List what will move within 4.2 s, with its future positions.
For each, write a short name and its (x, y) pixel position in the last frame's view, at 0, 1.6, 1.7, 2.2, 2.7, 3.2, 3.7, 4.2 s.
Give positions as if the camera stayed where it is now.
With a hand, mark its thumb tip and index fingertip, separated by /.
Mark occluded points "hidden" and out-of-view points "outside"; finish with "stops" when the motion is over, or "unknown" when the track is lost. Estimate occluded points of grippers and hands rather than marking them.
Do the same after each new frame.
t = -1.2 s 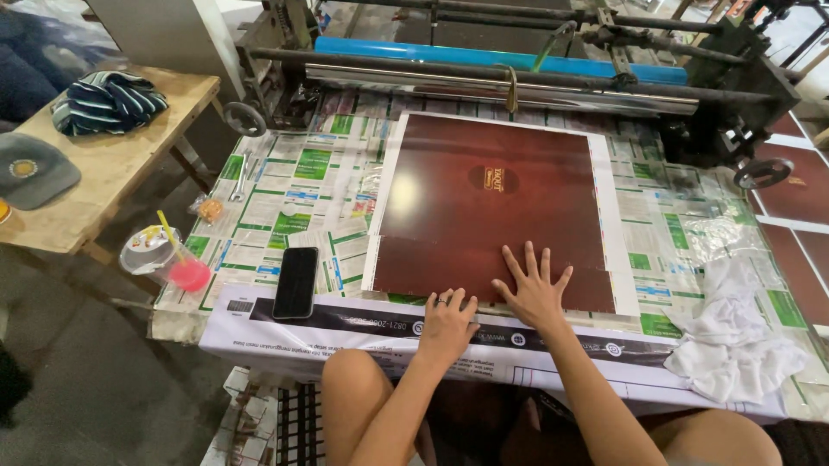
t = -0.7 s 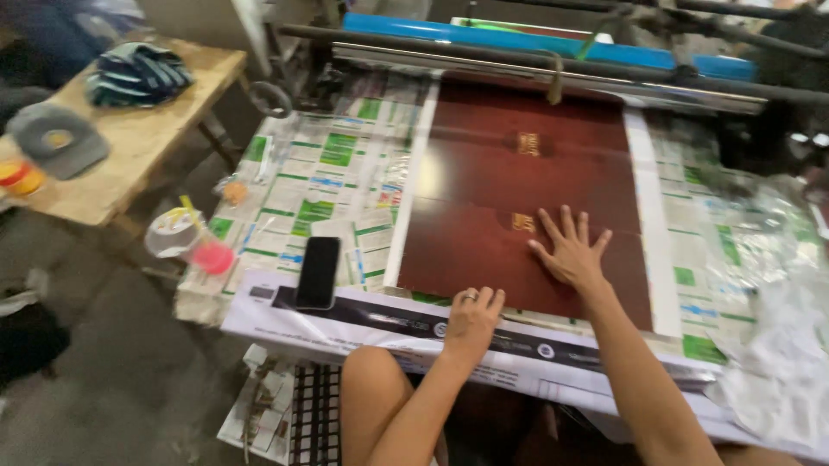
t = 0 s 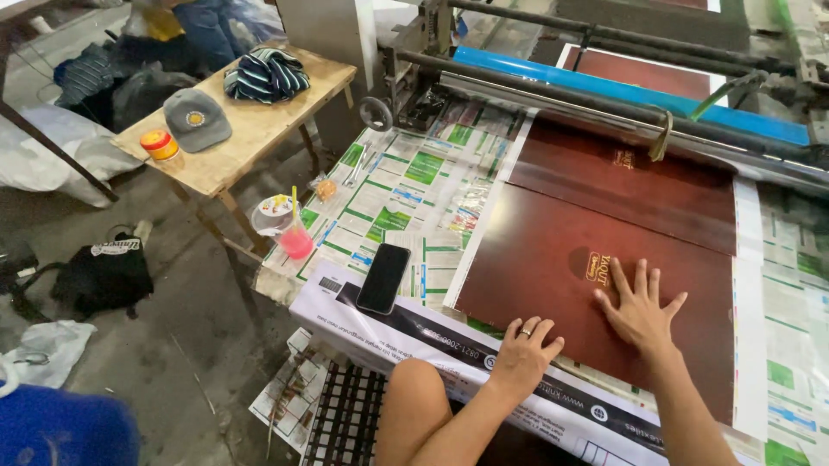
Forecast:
dark red printed sheet with gold logo: (598, 269) (598, 269) (598, 269) (598, 269) (598, 269) (598, 269) (598, 269) (698, 276)
white cloth rag: hidden hidden outside (530, 243) (640, 212) (629, 286) outside outside
left hand: (547, 352)/(558, 341) (544, 350)/(557, 327) (548, 355)/(552, 318) (548, 364)/(545, 317) (551, 376)/(543, 315) (548, 366)/(548, 316) (538, 333)/(540, 314) (562, 364)/(558, 331)

